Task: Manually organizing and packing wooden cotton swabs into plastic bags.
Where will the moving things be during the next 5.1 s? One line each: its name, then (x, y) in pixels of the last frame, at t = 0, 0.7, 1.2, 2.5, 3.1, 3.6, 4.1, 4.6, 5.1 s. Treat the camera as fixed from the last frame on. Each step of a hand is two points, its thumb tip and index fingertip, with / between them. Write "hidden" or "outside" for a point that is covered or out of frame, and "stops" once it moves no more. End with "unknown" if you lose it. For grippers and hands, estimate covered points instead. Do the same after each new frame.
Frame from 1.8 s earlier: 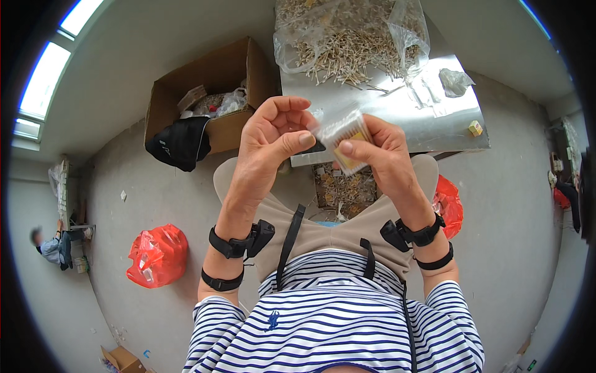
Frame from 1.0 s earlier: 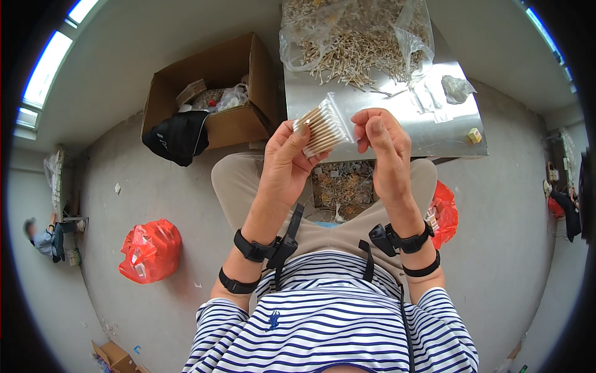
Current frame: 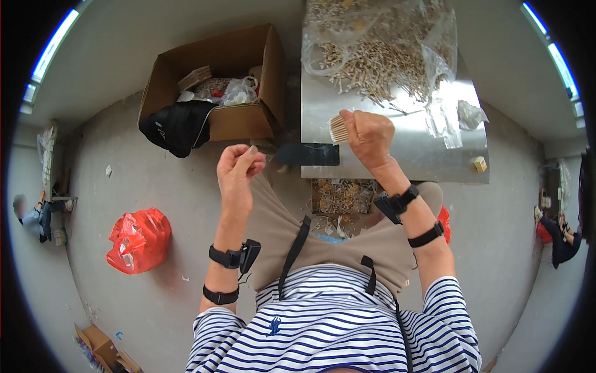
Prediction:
small clear bag of cotton swabs: (342, 129) (307, 98) (306, 101) (386, 195) (393, 177) (410, 169) (410, 169) (394, 186) (374, 188)
left hand: (253, 150)/(250, 152) (233, 162)/(230, 165) (234, 165)/(230, 167) (376, 202)/(382, 184) (397, 204)/(390, 142) (370, 177)/(376, 162) (379, 179)/(384, 171) (367, 156)/(381, 157) (348, 150)/(357, 167)
right hand: (345, 111)/(356, 128) (304, 90)/(318, 99) (302, 95)/(314, 104) (388, 158)/(376, 178) (422, 154)/(398, 158) (448, 167)/(417, 170) (449, 174)/(418, 176) (429, 182)/(411, 191) (415, 191)/(403, 192)

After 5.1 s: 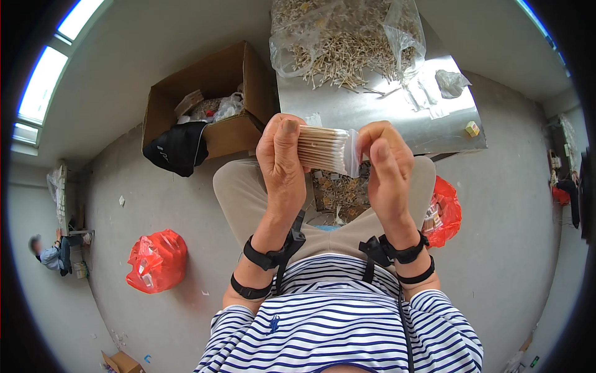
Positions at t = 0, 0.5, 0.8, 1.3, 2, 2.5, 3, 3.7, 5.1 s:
small clear bag of cotton swabs: (324, 150) (328, 157) (327, 157) (323, 158) (325, 156) (324, 150) (328, 148) (357, 161) (354, 158)
left hand: (283, 119)/(308, 137) (291, 125)/(312, 142) (292, 124)/(311, 143) (287, 127)/(309, 144) (285, 122)/(307, 144) (282, 122)/(303, 146) (293, 125)/(316, 139) (349, 166)/(348, 132) (358, 180)/(347, 140)
right hand: (364, 143)/(359, 150) (358, 145)/(352, 142) (353, 146)/(349, 145) (353, 141)/(348, 142) (347, 138)/(344, 140) (350, 132)/(345, 139) (348, 120)/(351, 140) (359, 129)/(341, 142) (361, 122)/(349, 137)

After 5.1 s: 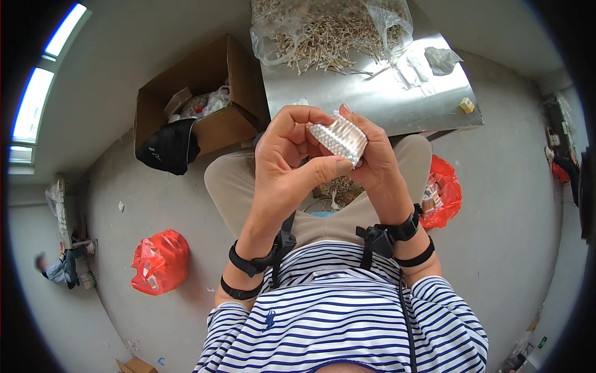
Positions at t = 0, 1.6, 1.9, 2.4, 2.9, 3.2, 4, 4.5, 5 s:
small clear bag of cotton swabs: (339, 139) (303, 113) (321, 143) (333, 138) (335, 142) (334, 142) (326, 142) (320, 139) (317, 152)
left hand: (343, 161)/(328, 120) (305, 128)/(306, 112) (286, 122)/(292, 116) (270, 134)/(291, 123) (300, 140)/(305, 132) (299, 139)/(303, 132) (287, 131)/(295, 129) (266, 125)/(287, 128) (263, 126)/(289, 141)
right hand: (345, 102)/(334, 118) (323, 140)/(334, 126) (338, 146)/(345, 135) (362, 119)/(354, 112) (361, 118)/(353, 111) (360, 119)/(351, 111) (346, 126)/(343, 113) (337, 129)/(342, 115) (354, 103)/(333, 124)

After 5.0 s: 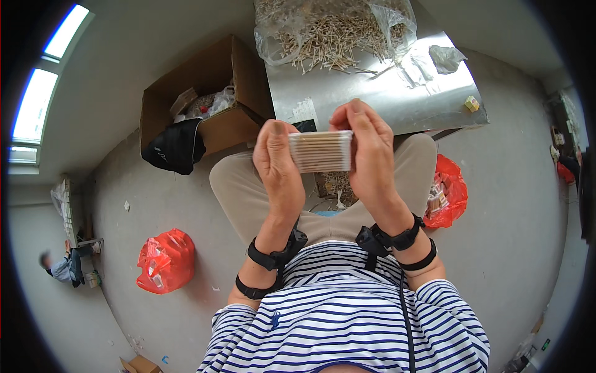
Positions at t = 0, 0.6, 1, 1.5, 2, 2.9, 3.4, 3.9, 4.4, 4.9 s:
small clear bag of cotton swabs: (320, 151) (321, 168) (320, 175) (309, 167) (317, 174) (328, 136) (327, 147) (315, 125) (326, 128) (334, 127)
left hand: (266, 125)/(293, 140) (283, 127)/(298, 147) (284, 129)/(300, 154) (267, 129)/(279, 147) (286, 131)/(295, 151) (279, 128)/(286, 118) (326, 158)/(321, 134) (296, 130)/(294, 124) (314, 134)/(305, 130) (328, 138)/(311, 129)
right hand: (358, 102)/(337, 123) (341, 119)/(338, 147) (334, 127)/(336, 154) (341, 116)/(336, 149) (331, 122)/(333, 153) (331, 149)/(332, 129) (341, 153)/(334, 135) (342, 123)/(349, 139) (367, 107)/(357, 135) (382, 107)/(353, 127)

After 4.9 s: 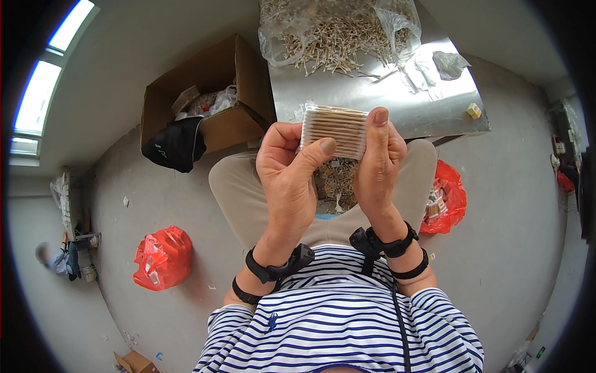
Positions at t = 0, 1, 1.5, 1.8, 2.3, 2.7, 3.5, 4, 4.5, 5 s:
small clear bag of cotton swabs: (334, 131) (364, 153) (372, 152) (376, 119) (360, 97) (357, 92) (365, 97) (372, 162) (386, 167) (436, 156)
left hand: (328, 142)/(311, 133) (356, 162)/(351, 116) (371, 155)/(365, 115) (333, 132)/(318, 103) (223, 165)/(221, 166) (227, 169)/(224, 176) (230, 166)/(226, 168) (382, 177)/(394, 138) (400, 180)/(404, 164) (366, 154)/(364, 129)
right hand: (384, 113)/(354, 132) (352, 128)/(339, 145) (363, 127)/(345, 132) (395, 101)/(391, 118) (355, 84)/(368, 97) (353, 75)/(366, 87) (369, 80)/(376, 95) (362, 137)/(358, 149) (374, 152)/(361, 154) (453, 159)/(447, 166)

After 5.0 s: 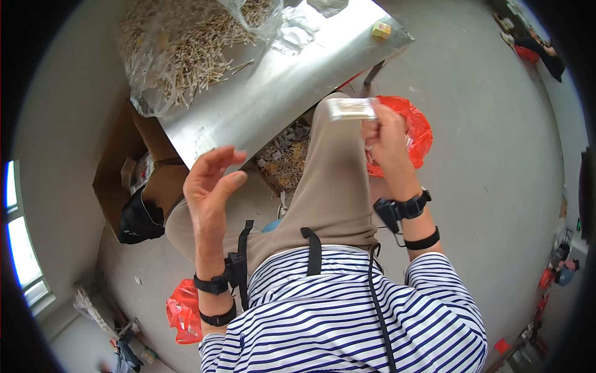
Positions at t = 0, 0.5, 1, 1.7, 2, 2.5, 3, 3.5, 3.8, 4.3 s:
left hand: (243, 176)/(231, 149) (232, 181)/(230, 174) (223, 192)/(223, 193) (180, 297)/(164, 280) (180, 304)/(163, 286) (199, 303)/(170, 269) (213, 278)/(186, 238) (191, 265)/(183, 234) (138, 208)/(133, 202) (147, 187)/(145, 187)
right hand: (375, 101)/(371, 113) (402, 157)/(401, 164) (353, 84)/(357, 94) (415, 129)/(431, 93) (450, 126)/(478, 93) (393, 166)/(402, 115) (363, 155)/(362, 111) (218, 121)/(184, 103) (217, 126)/(184, 109) (212, 126)/(180, 111)

